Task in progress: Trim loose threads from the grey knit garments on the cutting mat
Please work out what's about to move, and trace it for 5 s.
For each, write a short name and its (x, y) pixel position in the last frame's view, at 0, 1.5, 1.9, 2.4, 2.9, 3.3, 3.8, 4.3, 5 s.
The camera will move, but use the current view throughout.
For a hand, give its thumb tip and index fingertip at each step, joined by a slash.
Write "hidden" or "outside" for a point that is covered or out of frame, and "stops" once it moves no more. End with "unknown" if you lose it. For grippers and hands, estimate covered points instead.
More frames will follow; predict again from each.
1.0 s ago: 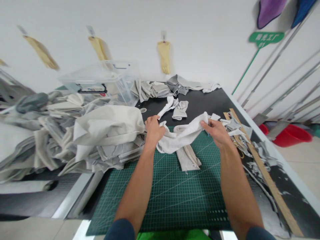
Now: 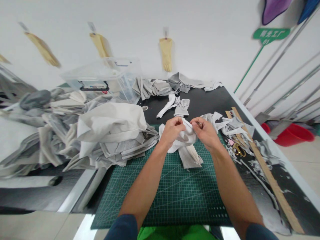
thread snips: (199, 125) hidden hidden hidden hidden (202, 123) (201, 120) (194, 124) (189, 122)
left hand: (186, 128)/(182, 127) (190, 122)/(189, 122) (186, 122)/(184, 126) (194, 127)/(190, 126) (192, 127)/(189, 126) (189, 121)/(187, 122) (188, 119)/(186, 121) (188, 122)/(185, 121) (189, 124)/(185, 124)
right hand: (190, 122)/(190, 126) (189, 122)/(191, 130) (191, 118)/(188, 126) (191, 124)/(192, 126) (193, 123)/(193, 123) (193, 125)/(192, 121) (196, 120)/(189, 117) (189, 125)/(183, 117) (189, 126)/(181, 119)

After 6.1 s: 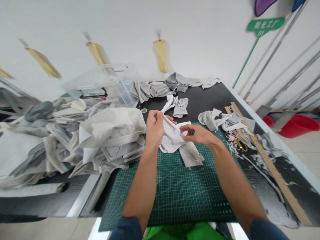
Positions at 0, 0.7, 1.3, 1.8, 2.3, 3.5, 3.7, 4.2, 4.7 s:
light grey knit garment: (171, 135) (170, 141) (173, 140) (182, 137) (183, 145) (185, 139) (185, 139) (184, 146) (185, 144)
thread snips: (190, 132) (186, 135) (194, 129) (196, 127) (200, 123) hidden hidden (196, 127) (205, 127)
left hand: (164, 110)/(161, 114) (159, 109)/(156, 115) (165, 121)/(166, 116) (178, 125)/(181, 124) (185, 134)/(187, 128) (179, 124)/(176, 124) (173, 121)/(175, 121) (188, 120)/(186, 121) (186, 125)/(181, 124)
right hand: (183, 140)/(180, 133) (186, 140)/(179, 140) (190, 133)/(188, 132) (192, 121)/(189, 122) (187, 123)/(191, 130) (194, 127)/(195, 133) (196, 129)/(197, 136) (183, 130)/(187, 130) (193, 130)/(196, 133)

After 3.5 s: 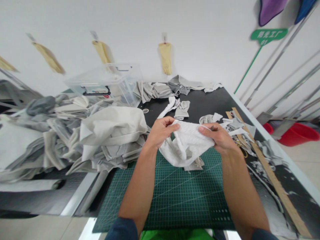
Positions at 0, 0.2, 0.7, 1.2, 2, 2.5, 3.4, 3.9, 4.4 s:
light grey knit garment: (187, 142) (187, 142) (186, 148) (187, 147) (189, 150) (189, 147) (186, 149) stops
thread snips: hidden hidden (199, 130) (208, 131) (210, 129) (211, 128) (198, 128) stops
left hand: (182, 126)/(178, 126) (176, 123)/(177, 123) (191, 123)/(188, 124) (189, 128)/(184, 127) (198, 133)/(188, 134) (188, 124)/(186, 127) (188, 125)/(190, 127) stops
right hand: (197, 130)/(197, 136) (198, 132)/(199, 140) (186, 133)/(189, 133) (196, 133)/(199, 137) (193, 132)/(196, 134) (195, 129)/(198, 129) (191, 130)/(190, 123) (191, 129)/(188, 124) (193, 128)/(190, 124)

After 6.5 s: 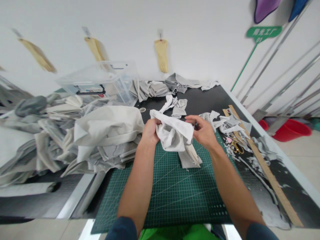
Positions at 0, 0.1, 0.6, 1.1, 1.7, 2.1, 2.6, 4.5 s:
light grey knit garment: (174, 132) (174, 134) (178, 136) (177, 139) (174, 141) (174, 142) (172, 147) (128, 136)
thread snips: (197, 126) (199, 124) hidden hidden (203, 123) (203, 129) (194, 127) hidden
large cream fabric bundle: (108, 126) (108, 126) (108, 126) (108, 126) (108, 126) (108, 126) (108, 126) (94, 123)
right hand: (185, 129)/(185, 120) (187, 124)/(188, 122) (182, 128)/(184, 136) (184, 125)/(183, 126) (192, 117)/(194, 122) (188, 125)/(189, 127) (188, 129)/(186, 130) (128, 134)/(127, 130)

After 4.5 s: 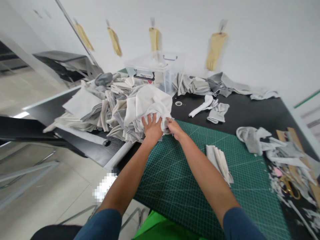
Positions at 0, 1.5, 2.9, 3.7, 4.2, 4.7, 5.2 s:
light grey knit garment: (164, 124) (179, 130) stops
small grey knit piece: (219, 163) (226, 143) (237, 141) (226, 147) (221, 146) (222, 144) (220, 147)
thread snips: hidden hidden hidden (251, 132) (257, 131) (263, 128) (248, 127)
large cream fabric bundle: (147, 105) (155, 107) stops
left hand: (163, 129)/(162, 119) (222, 143)/(224, 135) (222, 118)/(219, 120) (236, 127)/(226, 134) (238, 131)/(234, 131) (239, 127)/(235, 126) (235, 123)/(234, 122)
right hand: (166, 122)/(165, 118) (237, 137)/(234, 140) (251, 136)/(250, 140) (236, 127)/(232, 129) (243, 129)/(245, 127) (253, 125)/(245, 123) (241, 129)/(240, 115)

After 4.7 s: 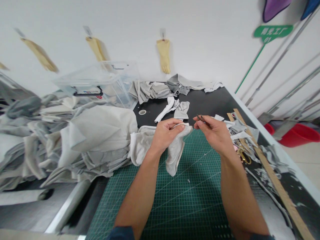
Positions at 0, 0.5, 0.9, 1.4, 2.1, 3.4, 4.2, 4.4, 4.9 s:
small grey knit piece: (175, 149) (174, 152) (174, 153) (174, 153) (174, 150) (183, 145) (180, 139) (182, 146) (179, 145)
thread snips: (204, 121) (193, 124) (189, 125) (188, 124) (207, 124) (199, 127) (191, 128) stops
left hand: (186, 127)/(185, 125) (182, 124)/(183, 123) (183, 124)/(184, 123) (184, 125)/(184, 124) (179, 119)/(176, 121) (184, 126)/(185, 125) (186, 126)/(183, 123) (187, 127)/(184, 124) (187, 129)/(186, 126)
right hand: (196, 122)/(192, 120) (188, 127)/(184, 115) (186, 127)/(181, 118) (187, 127)/(181, 121) (195, 120)/(193, 118) (186, 128)/(187, 123) (187, 131)/(182, 122) (186, 131)/(182, 123) (187, 130)/(182, 126)

